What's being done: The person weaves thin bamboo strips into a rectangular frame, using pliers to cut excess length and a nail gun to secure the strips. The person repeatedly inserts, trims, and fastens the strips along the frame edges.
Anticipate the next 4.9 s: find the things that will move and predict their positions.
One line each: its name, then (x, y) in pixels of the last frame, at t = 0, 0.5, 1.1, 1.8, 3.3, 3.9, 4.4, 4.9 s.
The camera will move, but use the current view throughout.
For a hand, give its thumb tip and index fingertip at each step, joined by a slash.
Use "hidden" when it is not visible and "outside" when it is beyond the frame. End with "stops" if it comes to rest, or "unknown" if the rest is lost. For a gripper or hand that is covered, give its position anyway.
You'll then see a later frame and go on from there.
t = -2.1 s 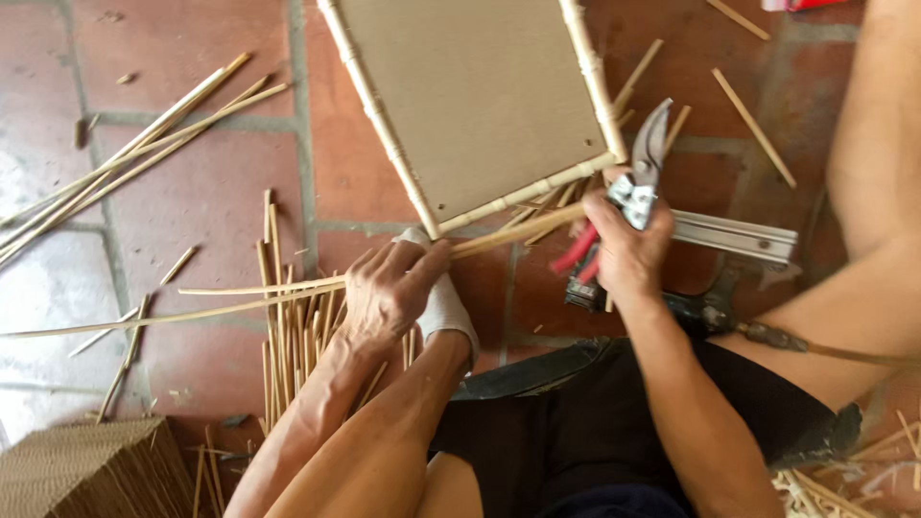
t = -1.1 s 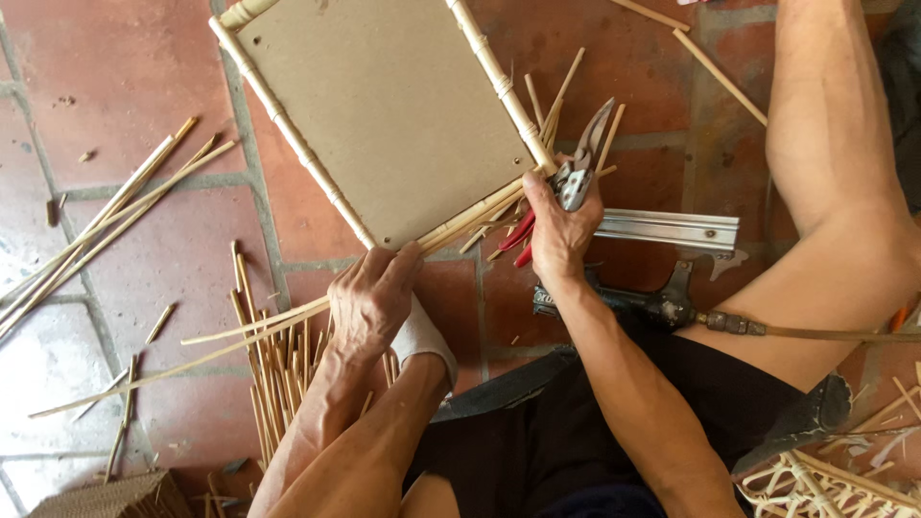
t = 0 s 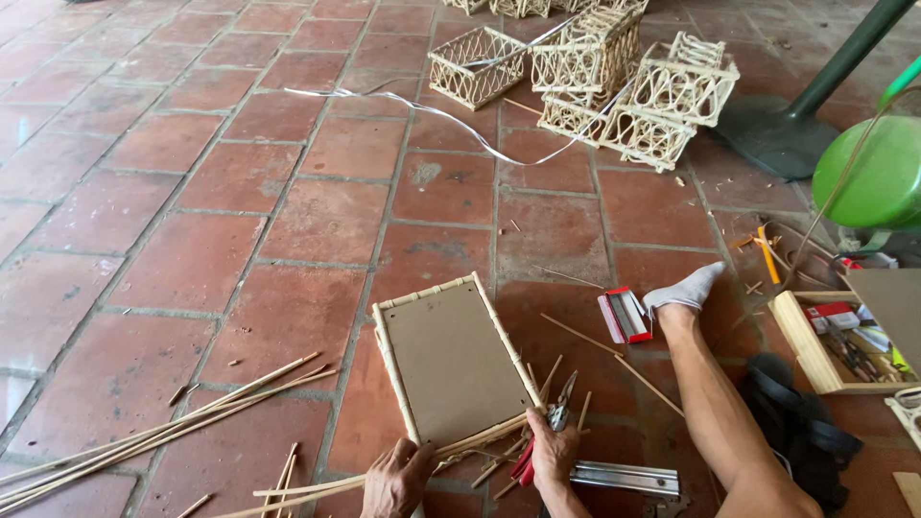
red-handled pruning shears: (551, 420) (553, 418) (579, 415) (585, 418) (536, 462) (577, 425) (563, 434) (557, 434)
pair of thin bamboo strips: (381, 475) (395, 466) (378, 474) (379, 475) (376, 485) (405, 478) (409, 472) (414, 472)
left hand: (433, 463)/(431, 450) (426, 461)/(422, 451) (429, 461)/(426, 457) (433, 465)/(425, 461) (499, 487)/(500, 467) (425, 477)/(425, 464) stops
right hand: (534, 410)/(538, 413) (530, 408)/(541, 407) (551, 404)/(567, 405) (557, 408)/(580, 407) (508, 470)/(506, 466) (554, 424)/(559, 413) (536, 437)/(553, 415) (530, 426)/(548, 417)

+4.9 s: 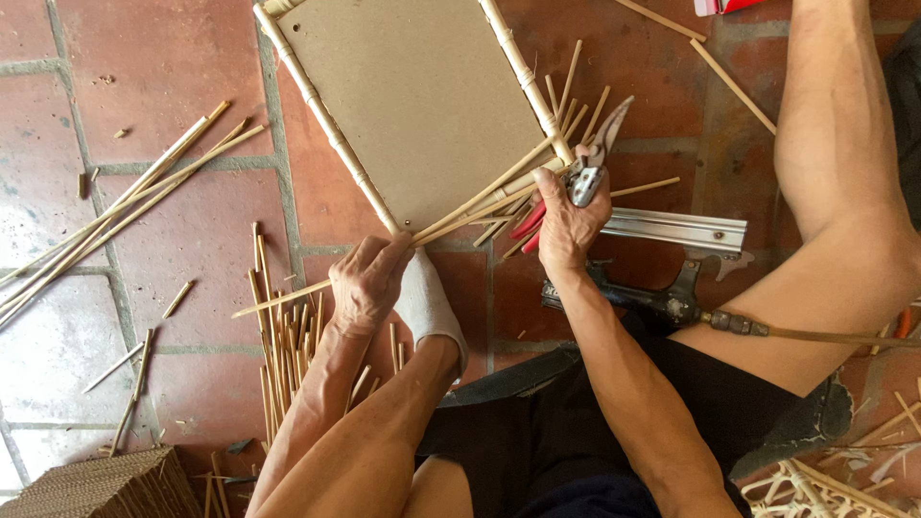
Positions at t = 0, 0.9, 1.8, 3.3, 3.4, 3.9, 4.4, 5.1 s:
red-handled pruning shears: (581, 180) (519, 224) (460, 219) (536, 272) (522, 278) (505, 254) (598, 172) (598, 168)
pair of thin bamboo strips: (400, 248) (401, 246) (416, 236) hidden hidden (394, 310) (478, 211) (485, 203)
left hand: (414, 247)/(408, 236) (411, 245)/(415, 238) (422, 242)/(412, 241) (184, 298)/(159, 277) (170, 314)/(137, 290) (472, 276)/(454, 212) (421, 258)/(416, 248) (413, 247)/(409, 240)
right hand: (545, 176)/(572, 155) (499, 205)/(508, 180) (463, 204)/(466, 195) (518, 285)/(520, 255) (504, 292)/(504, 265) (478, 268)/(485, 247) (556, 169)/(582, 147) (563, 168)/(581, 149)

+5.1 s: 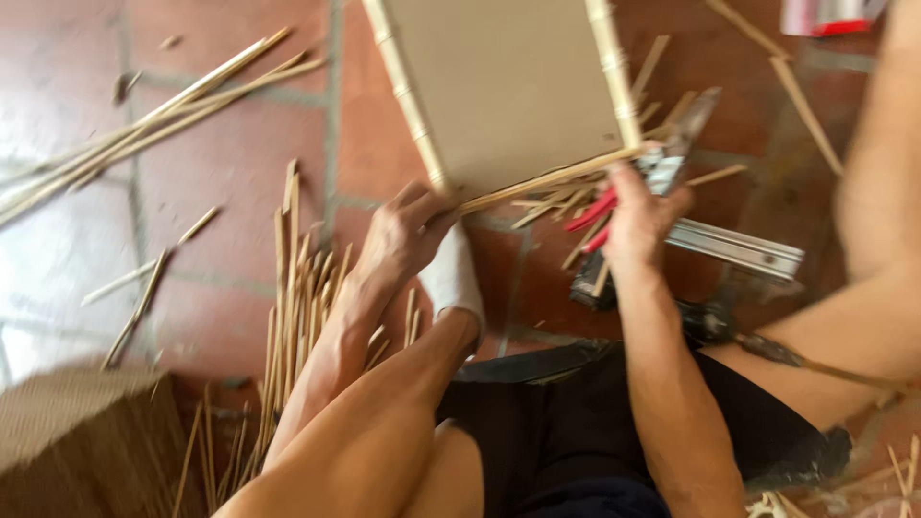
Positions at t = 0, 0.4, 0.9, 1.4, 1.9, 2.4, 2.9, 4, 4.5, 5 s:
red-handled pruning shears: (658, 170) (664, 166) (558, 261) (525, 266) (575, 259) (519, 256) (509, 269) (496, 284) stops
pair of thin bamboo strips: (532, 184) (535, 182) (530, 170) (582, 178) hidden hidden hidden hidden hidden hidden
bunch of long bamboo strips: hidden hidden hidden hidden hidden hidden hidden (318, 305) (456, 159) (538, 78)
left hand: (452, 216)/(450, 207) (456, 212)/(450, 208) (456, 208)/(452, 210) (501, 219)/(499, 214) (417, 217)/(420, 200) (381, 433)/(386, 418) (291, 336)/(294, 331) (321, 321)/(310, 300) (372, 445)/(383, 427) (374, 439)/(383, 418)
right hand: (617, 164)/(640, 148) (626, 164)/(649, 146) (533, 257)/(537, 251) (504, 276)/(516, 262) (551, 259)/(564, 243) (513, 285)/(534, 224) (506, 270)/(514, 231) (333, 254)/(325, 244) outside (774, 12)/(772, 14)

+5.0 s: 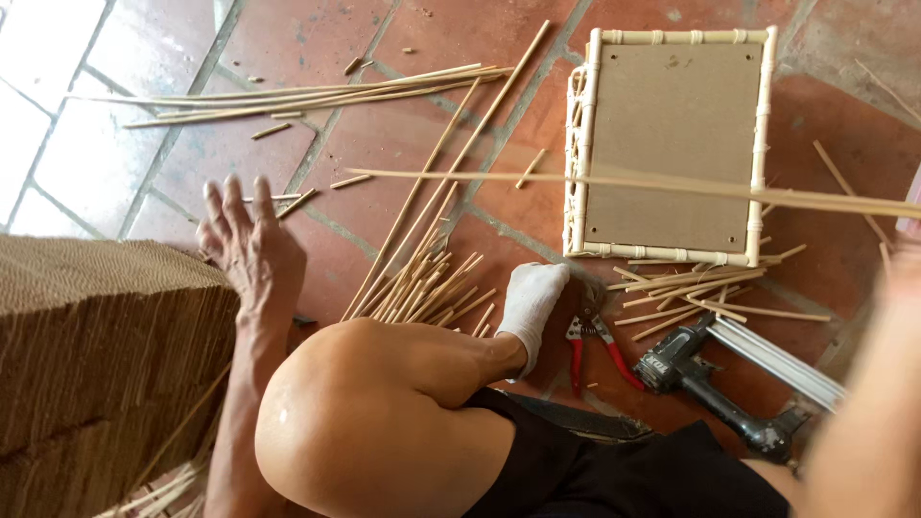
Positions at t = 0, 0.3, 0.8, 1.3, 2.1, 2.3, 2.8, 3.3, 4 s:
red-handled pruning shears: (589, 324) (589, 324) (581, 324) (634, 330) (651, 261) (754, 302) (766, 286) (769, 281) (777, 275)
bunch of long bamboo strips: (662, 186) (463, 190) (465, 235) (465, 234) (464, 259) (493, 250) (512, 252) (510, 249) (508, 236)
left hand: (434, 405)/(447, 392) (509, 272)/(517, 258) (560, 236)/(568, 222) (562, 235)/(569, 224) (557, 262)/(567, 242) (536, 272)/(549, 253) (529, 264)/(538, 250) (535, 258)/(546, 246) (574, 249)/(566, 240)
right hand: (891, 209)/(888, 210) (626, 232)/(626, 226) (570, 350)/(589, 309) (609, 340)/(627, 308) (606, 256)/(617, 246) (692, 282)/(705, 280) (716, 265)/(730, 262) (718, 265)/(720, 268) (737, 262)/(758, 278)

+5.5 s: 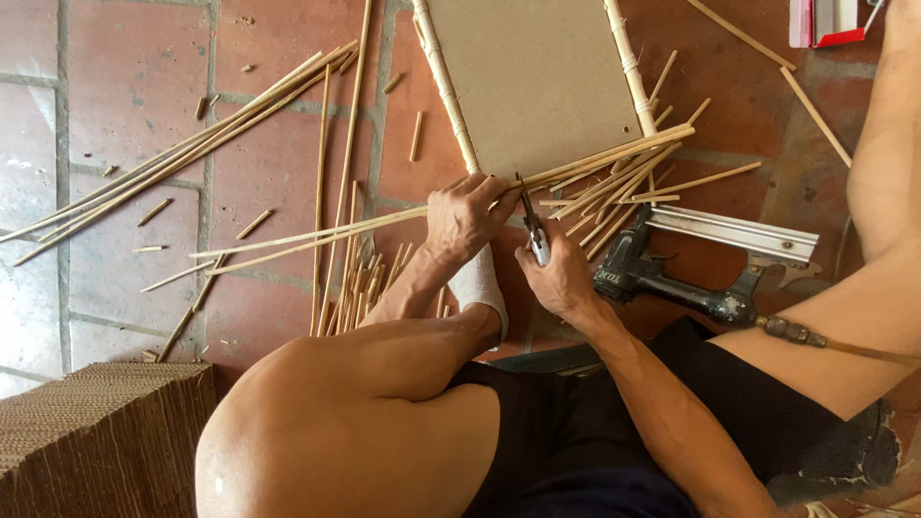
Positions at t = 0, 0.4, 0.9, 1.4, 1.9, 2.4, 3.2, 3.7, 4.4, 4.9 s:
red-handled pruning shears: (537, 237) (561, 195) (672, 161) (684, 169) (681, 183) (683, 187) (659, 169) (658, 162) (679, 148) (640, 201)
bunch of long bamboo strips: (439, 210) (378, 238) (428, 223) (447, 215) (456, 225) (456, 218) (453, 218) (440, 221) (465, 206) (469, 195)
left hand: (516, 191)/(504, 188) (519, 217)/(517, 201) (454, 216)/(457, 201) (468, 210)/(468, 195) (472, 220)/(471, 206) (454, 214)/(455, 204) (474, 216)/(476, 200) (477, 213)/(483, 201) (489, 204)/(474, 201) (485, 195)/(471, 194)
right hand: (518, 250)/(532, 231) (530, 202)/(534, 195) (636, 163)/(644, 138) (650, 161)/(672, 141) (655, 169)/(669, 147) (654, 175)/(671, 156) (624, 158)/(645, 148) (627, 156)/(638, 152) (641, 148)/(677, 153) (599, 211)/(614, 194)

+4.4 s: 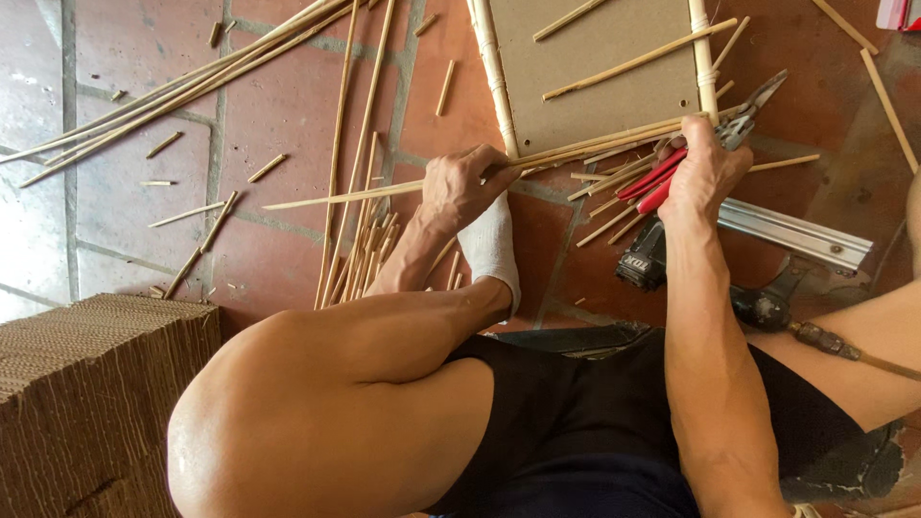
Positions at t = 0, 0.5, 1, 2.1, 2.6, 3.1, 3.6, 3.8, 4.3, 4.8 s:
red-handled pruning shears: (730, 131) (679, 185) (574, 219) (727, 144) (701, 148) (728, 137) (732, 133) (733, 153) (580, 225) (584, 233)
bunch of long bamboo strips: (489, 171) (497, 160) (509, 170) (526, 173) (527, 166) (539, 158) (541, 155) (549, 156) (585, 160) (485, 175)
left hand: (516, 171)/(500, 167) (514, 162)/(499, 159) (566, 172)/(551, 167) (504, 189)/(503, 176) (506, 178)/(503, 166) (512, 170)/(505, 158) (516, 166)/(506, 160) (516, 170)/(510, 165) (570, 170)/(558, 166) (538, 175)/(537, 168)
right hand: (689, 126)/(725, 136) (632, 191)/(651, 175) (549, 232)/(563, 212) (685, 136)/(704, 123) (663, 132)/(686, 126) (684, 121)/(715, 120) (692, 114)/(738, 119) (685, 147)/(716, 132) (555, 240)/(571, 205) (555, 247)/(570, 231)

